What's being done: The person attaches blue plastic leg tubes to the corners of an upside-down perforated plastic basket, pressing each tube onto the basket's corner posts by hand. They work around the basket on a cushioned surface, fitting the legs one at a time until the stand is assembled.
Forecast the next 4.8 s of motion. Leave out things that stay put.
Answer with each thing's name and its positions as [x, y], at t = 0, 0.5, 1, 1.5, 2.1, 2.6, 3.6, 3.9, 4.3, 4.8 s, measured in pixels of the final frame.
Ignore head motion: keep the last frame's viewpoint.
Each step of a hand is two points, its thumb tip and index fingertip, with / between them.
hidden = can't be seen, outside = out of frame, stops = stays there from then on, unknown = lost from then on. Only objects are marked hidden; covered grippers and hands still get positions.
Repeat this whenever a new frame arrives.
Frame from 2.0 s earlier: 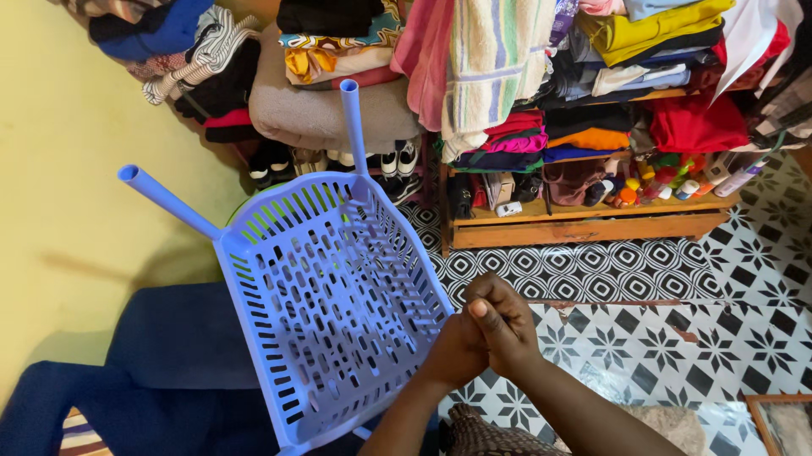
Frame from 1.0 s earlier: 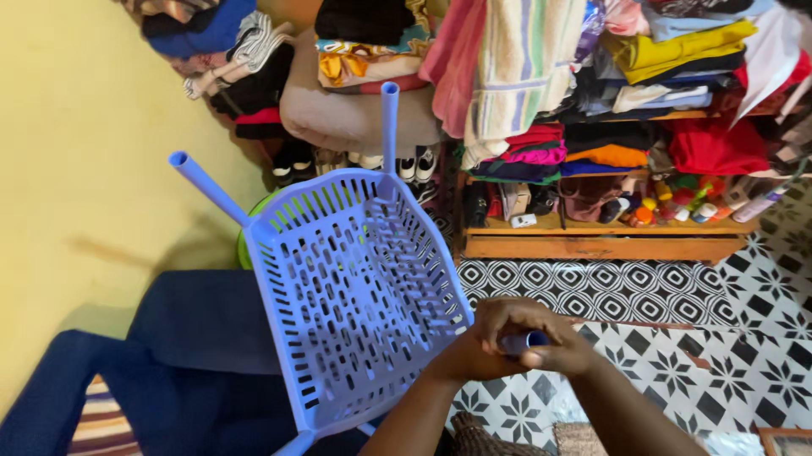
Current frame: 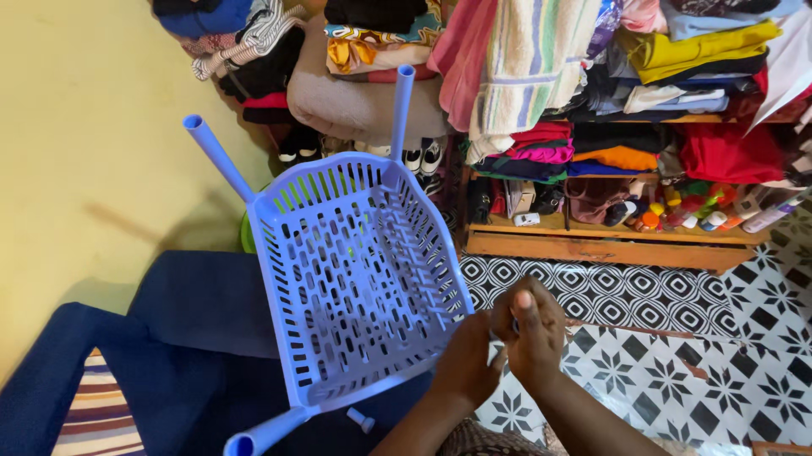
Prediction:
blue perforated basket rack with tube legs: [355, 279] [352, 276] [351, 277] [356, 270] [333, 282] [332, 286] [319, 278] [319, 280] [318, 281] [316, 271]
left hand: [505, 351]/[496, 326] [452, 332]/[445, 325] [448, 330]/[441, 328] [444, 346]/[442, 335] [301, 397]/[300, 379] outside [365, 350]/[340, 329] [439, 344]/[431, 324] [443, 344]/[431, 330] [445, 338]/[430, 323]
right hand: [527, 296]/[510, 312] [452, 333]/[439, 295] [472, 319]/[469, 287] [465, 262]/[429, 246] [406, 279]/[396, 258] [375, 331]/[382, 309] [426, 367]/[413, 367] [441, 318]/[448, 275] [454, 278]/[458, 308] [454, 268]/[448, 294]

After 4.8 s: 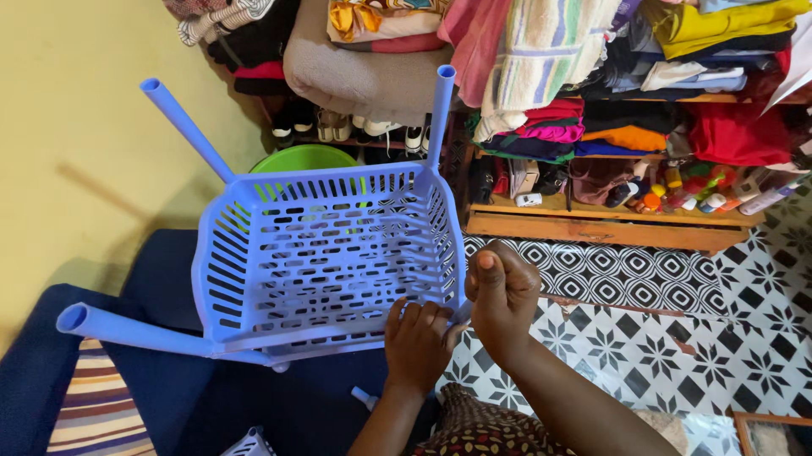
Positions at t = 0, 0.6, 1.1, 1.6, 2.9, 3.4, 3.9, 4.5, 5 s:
right hand: [491, 261]/[481, 287] [511, 323]/[493, 297] [471, 281]/[487, 281] [459, 283]/[470, 277] [448, 276]/[473, 280] [445, 302]/[455, 302] [449, 282]/[459, 289] [477, 315]/[474, 290] [472, 251]/[440, 240]

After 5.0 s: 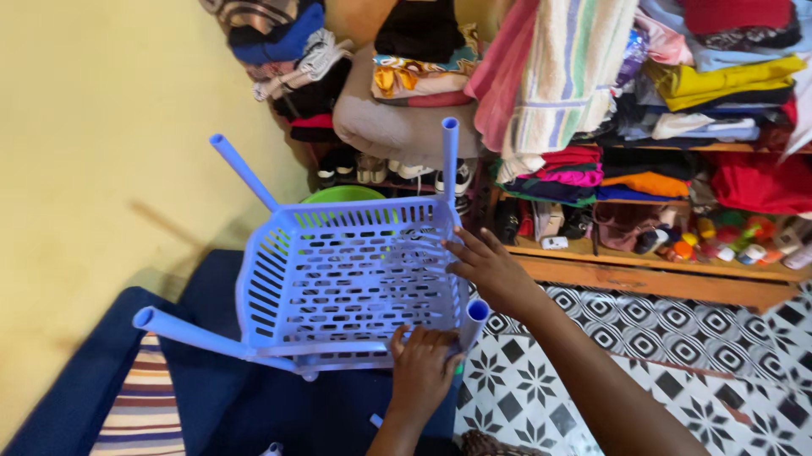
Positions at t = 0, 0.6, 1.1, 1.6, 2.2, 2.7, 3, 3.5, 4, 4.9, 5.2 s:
blue perforated basket rack with tube legs: [355, 279] [374, 288] [393, 283] [373, 274] [362, 266] [364, 270] [357, 271] [359, 261] [356, 270] [353, 265] [360, 267]
left hand: [462, 356]/[456, 336] [393, 387]/[394, 374] [292, 364]/[307, 351] [389, 377]/[367, 348] [361, 326]/[357, 330] [449, 361]/[437, 348] [448, 372]/[436, 347] [448, 369]/[433, 355] [447, 366]/[432, 353] [446, 370]/[433, 351] [433, 387]/[411, 364]
right hand: [479, 276]/[449, 263] [460, 342]/[453, 329] [421, 388]/[419, 375] [383, 386]/[367, 361] [477, 352]/[470, 336] [426, 329]/[407, 284] [439, 332]/[433, 334] [417, 301]/[437, 304] [423, 313]/[431, 305] [464, 310]/[429, 319] [450, 289]/[422, 276]

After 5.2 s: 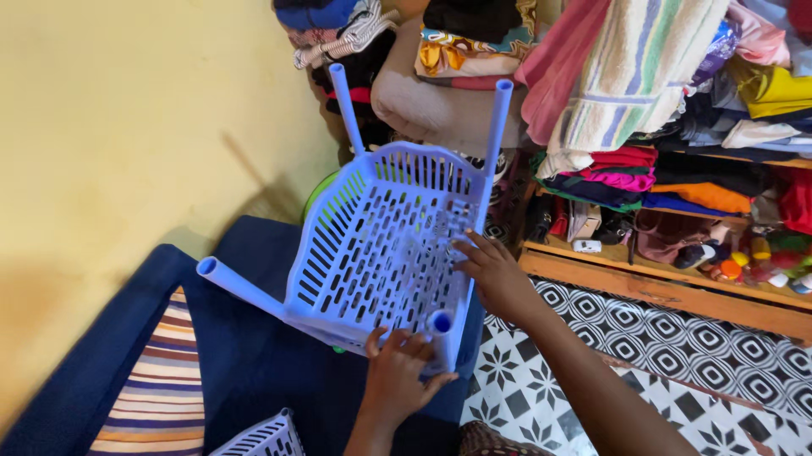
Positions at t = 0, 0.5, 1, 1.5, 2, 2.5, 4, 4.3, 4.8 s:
blue perforated basket rack with tube legs: [391, 247] [393, 269] [386, 266] [367, 254] [358, 257] [347, 265] [362, 261] [382, 298] [366, 431]
small blue plastic peg: [384, 405] [384, 405] [384, 405] [384, 405] [384, 405] [384, 405] [338, 419] outside outside
left hand: [453, 378]/[433, 352] [398, 399]/[385, 382] [286, 343]/[271, 324] [250, 295]/[245, 278] [250, 313]/[236, 299] [317, 390]/[306, 377] [363, 425]/[349, 424] outside outside
right hand: [481, 281]/[454, 264] [476, 274]/[473, 266] [444, 328]/[435, 316] [403, 332]/[389, 316] [401, 340]/[381, 317] [404, 338]/[395, 322] [414, 330]/[413, 331] [449, 357]/[448, 356] outside

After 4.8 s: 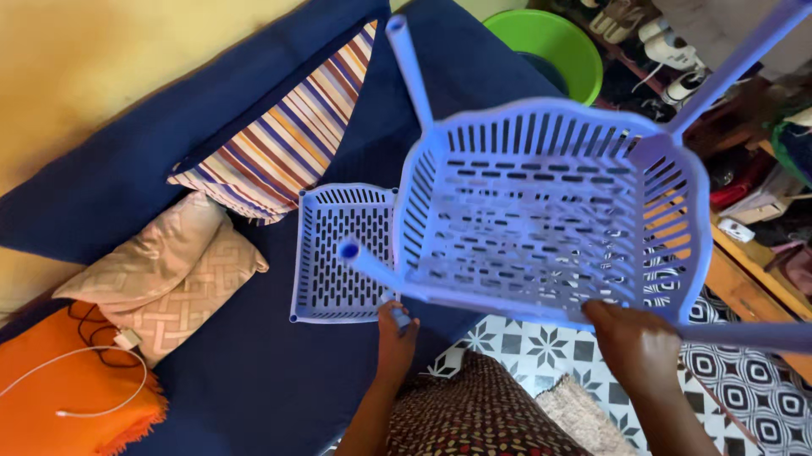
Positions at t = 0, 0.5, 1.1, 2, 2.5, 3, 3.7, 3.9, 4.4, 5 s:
blue perforated basket rack with tube legs: [546, 215] [478, 241] [465, 277] [448, 226] [441, 226] [422, 221] stops
blue perforated basket tray: [343, 253] [343, 253] [343, 253] [343, 253] [343, 253] [343, 253] [322, 268] [322, 266] [250, 318] [169, 266]
small blue plastic peg: [397, 314] hidden hidden hidden [329, 276] [341, 312] [296, 348] [272, 348] [195, 401] hidden
left hand: [415, 322]/[400, 308] [383, 316]/[369, 291] [363, 305]/[359, 279] [334, 271]/[328, 245] [348, 299]/[339, 275] [357, 317]/[345, 299] [312, 330]/[290, 336] [287, 322]/[270, 331] [223, 374]/[200, 378] [211, 310]/[195, 300]
right hand: [603, 315]/[593, 310] [531, 344]/[521, 333] [491, 380]/[483, 367] [473, 308]/[468, 299] [487, 299]/[479, 293] [423, 340]/[433, 314] [351, 333]/[361, 326] [338, 317]/[358, 307] [312, 327]/[319, 325] [238, 313]/[246, 296]

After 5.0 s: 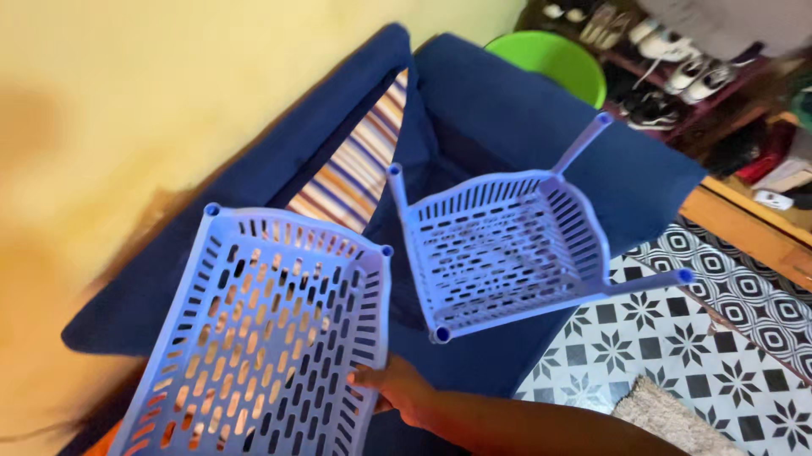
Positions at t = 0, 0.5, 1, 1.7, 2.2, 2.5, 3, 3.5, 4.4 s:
blue perforated basket tray: [260, 342] [280, 251] [507, 183] [560, 207] [532, 227] [500, 238] [494, 242] [500, 241] [525, 235]
left hand: [317, 381]/[297, 372] [365, 337]/[351, 322] [404, 331]/[396, 311] [453, 345]/[431, 318] [423, 347]/[410, 330] [397, 345]/[382, 332] [397, 341]/[383, 327] [403, 340]/[391, 323] [431, 338]/[418, 311]
right hand: [358, 379]/[353, 359] [422, 350]/[412, 292] [579, 289]/[576, 250] [593, 308]/[589, 278] [550, 321]/[561, 290] [510, 323]/[508, 305] [511, 319]/[500, 313] [516, 313]/[512, 300] [546, 295]/[538, 285]

